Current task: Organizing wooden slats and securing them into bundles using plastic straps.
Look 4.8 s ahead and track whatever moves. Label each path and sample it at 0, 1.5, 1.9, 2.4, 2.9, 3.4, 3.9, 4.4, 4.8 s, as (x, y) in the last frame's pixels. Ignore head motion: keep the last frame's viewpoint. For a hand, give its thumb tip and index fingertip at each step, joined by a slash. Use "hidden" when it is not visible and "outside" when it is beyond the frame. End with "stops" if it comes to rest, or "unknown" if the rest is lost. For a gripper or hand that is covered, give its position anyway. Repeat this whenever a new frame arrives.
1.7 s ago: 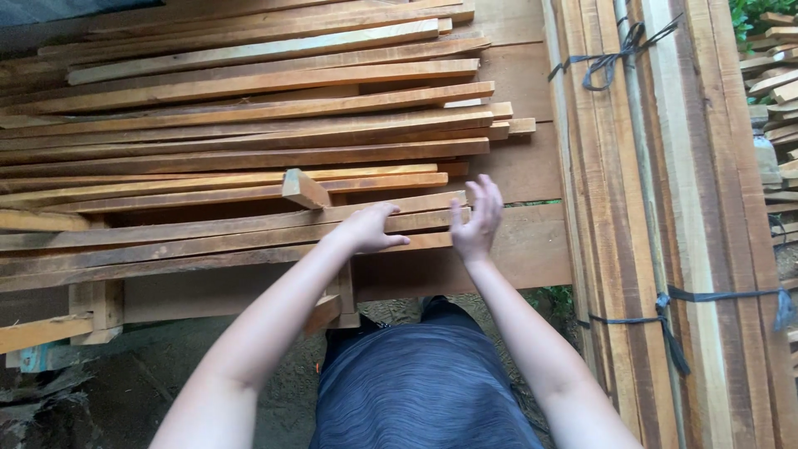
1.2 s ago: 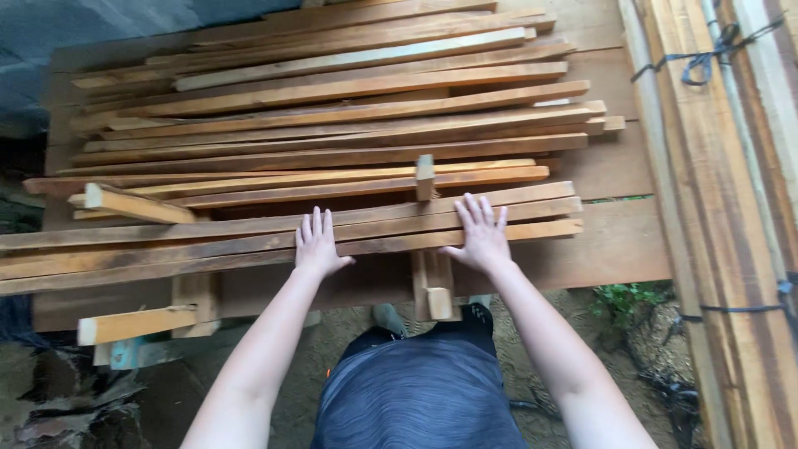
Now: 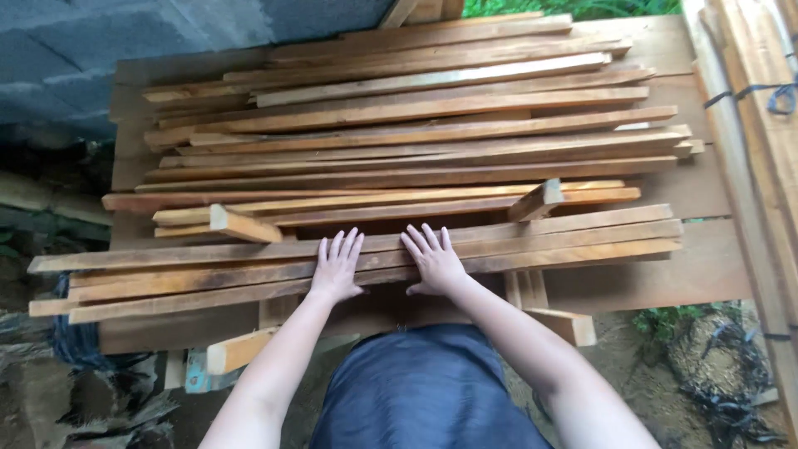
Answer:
bundle of wooden slats: (368, 259) (356, 262) (374, 265) (337, 261) (315, 259) (309, 262) (296, 262) (304, 261) (322, 261)
left hand: (357, 292)/(360, 236) (346, 250)/(352, 268) (370, 259)/(377, 276) (213, 372)/(213, 367) (173, 262)/(210, 275) (166, 270)/(200, 276) (153, 270)/(195, 285) (154, 259)/(202, 281) (168, 304)/(212, 277)
right hand: (409, 295)/(404, 236) (366, 261)/(379, 253) (382, 259)/(388, 246) (255, 282)/(246, 267) (165, 258)/(221, 251) (154, 261)/(214, 255) (148, 260)/(204, 254) (164, 256)/(202, 248) (229, 304)/(207, 245)

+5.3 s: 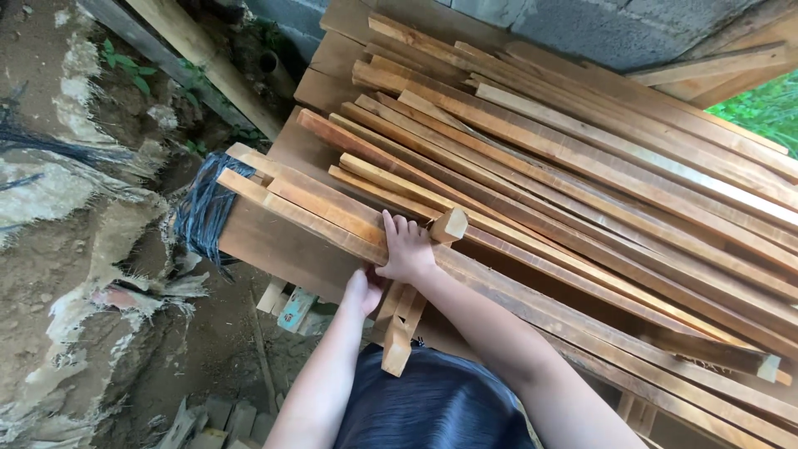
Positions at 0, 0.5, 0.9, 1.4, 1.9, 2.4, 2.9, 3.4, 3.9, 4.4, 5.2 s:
bundle of wooden slats: (480, 289) (486, 292) (485, 293) (487, 295) (485, 295) (483, 299) (516, 316) (535, 327) (551, 333) (556, 335) (544, 331)
left hand: (367, 264)/(379, 257) (375, 261)/(374, 258) (375, 266)/(370, 261) (348, 267)/(351, 261) (342, 237)/(338, 244) (330, 242)/(357, 240) (487, 315)/(484, 295) (540, 368)/(587, 330) (548, 362)/(594, 325) (604, 390)/(624, 332) (539, 360)/(584, 319)
right hand: (380, 274)/(388, 210) (381, 274)/(389, 210) (389, 277)/(388, 213) (388, 278)/(389, 213) (390, 278)/(390, 214) (380, 271)/(385, 233) (531, 360)/(524, 364) (674, 386)/(614, 377) (677, 377)/(610, 369) (700, 378)/(630, 378) (607, 392)/(632, 368)

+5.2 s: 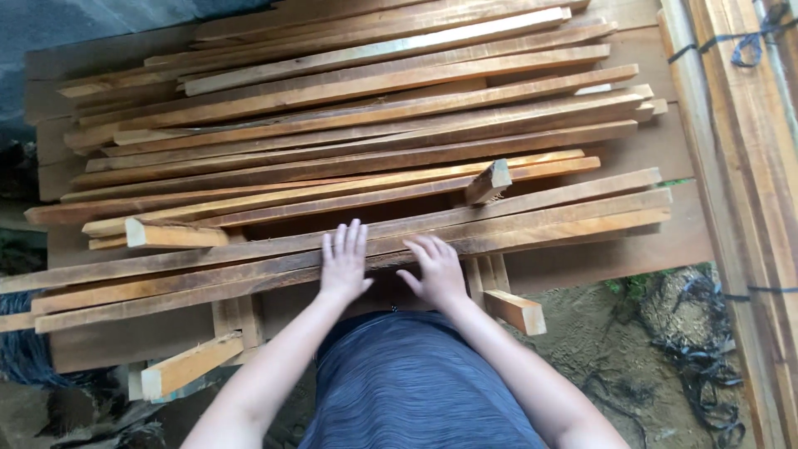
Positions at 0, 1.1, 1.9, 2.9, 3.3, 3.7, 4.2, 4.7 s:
bundle of wooden slats: (349, 256) (336, 254) (324, 265) (310, 257) (286, 259) (276, 260) (256, 252) (258, 258)
left hand: (365, 281)/(362, 225) (345, 277)/(338, 227) (303, 249)/(335, 262) (174, 316)/(185, 322) (175, 277)/(196, 289) (142, 282)/(179, 285) (103, 277)/(146, 281) (106, 285)/(147, 286)
right hand: (401, 273)/(401, 241) (381, 278)/(373, 220) (353, 265)/(375, 237) (276, 262)/(299, 243) (268, 265)/(291, 252) (239, 278)/(247, 249) (105, 273)/(171, 262) (130, 275)/(166, 255)

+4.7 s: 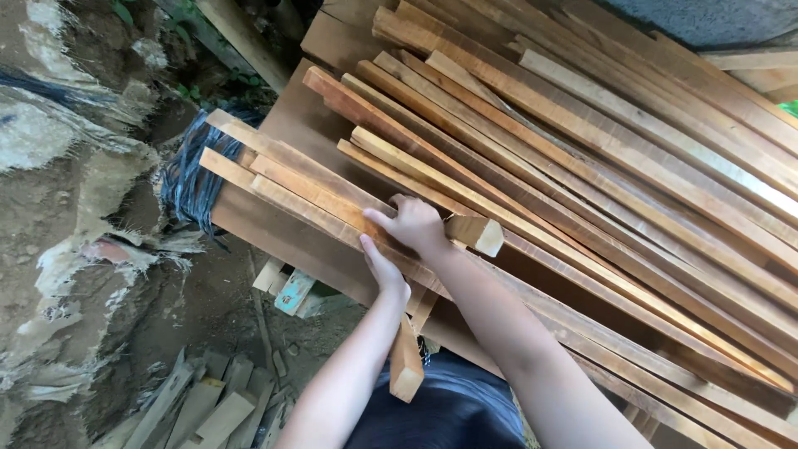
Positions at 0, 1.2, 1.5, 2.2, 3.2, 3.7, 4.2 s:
bundle of wooden slats: (480, 289) (478, 291) (476, 296) (524, 339) (542, 346) (529, 344) (519, 341)
left hand: (365, 227)/(370, 234) (371, 229)/(371, 239) (372, 225)/(370, 239) (547, 409)/(547, 332) (502, 346)/(545, 313) (515, 344)/(516, 297) (383, 296)/(397, 258)
right hand: (368, 216)/(392, 209) (352, 219)/(387, 222) (360, 221)/(390, 216) (558, 401)/(601, 355) (575, 407)/(610, 351) (523, 385)/(549, 349) (459, 328)/(486, 300)

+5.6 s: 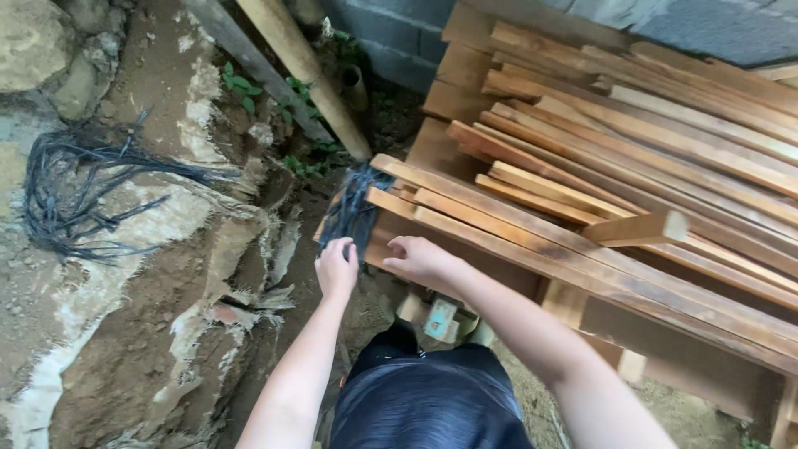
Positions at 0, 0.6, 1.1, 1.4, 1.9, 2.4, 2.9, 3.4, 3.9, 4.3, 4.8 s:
black plastic strap: hidden (345, 225) (351, 189) (474, 222) (547, 234) (541, 248) (529, 247) (540, 250) (534, 250) (534, 234) (539, 225)
left hand: (354, 248)/(353, 243) (344, 228)/(340, 219) (369, 236)/(371, 240) (434, 267)/(433, 273) (464, 259)/(478, 258) (459, 264)/(479, 248) (493, 259)/(490, 263) (485, 281)/(490, 277) (493, 293)/(499, 291) (537, 257)/(528, 261) (543, 223)/(550, 225)
right hand: (385, 264)/(391, 247) (349, 236)/(350, 230) (345, 185)/(341, 190) (443, 181)/(440, 184) (509, 203)/(507, 212) (499, 208)/(512, 207) (489, 207)/(500, 207) (564, 268)/(546, 263) (537, 223)/(529, 221) (550, 208)/(539, 214) (565, 218)/(541, 189)

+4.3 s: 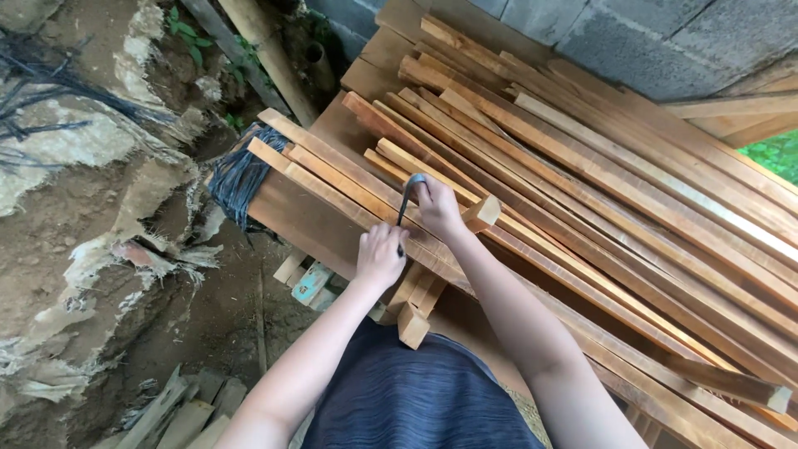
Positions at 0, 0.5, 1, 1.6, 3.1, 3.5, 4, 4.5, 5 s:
black plastic strap: (404, 210) (405, 199) (412, 228) (416, 201) (421, 199) (428, 196) (426, 200) (421, 206) (418, 212)
left hand: (406, 234)/(400, 237) (411, 199)/(422, 205) (402, 219)/(394, 227) (410, 229)/(417, 226) (417, 212)/(417, 209) (426, 202)/(427, 199) (430, 192)/(426, 197) (421, 205)/(419, 213) (425, 210)/(419, 215)
right hand: (417, 184)/(408, 189) (423, 194)/(409, 162) (423, 199)/(419, 201) (420, 200)/(414, 199) (425, 201)/(425, 199) (421, 204)/(420, 206) (429, 198)/(422, 203) (429, 199)/(430, 198) (429, 215)/(421, 212)

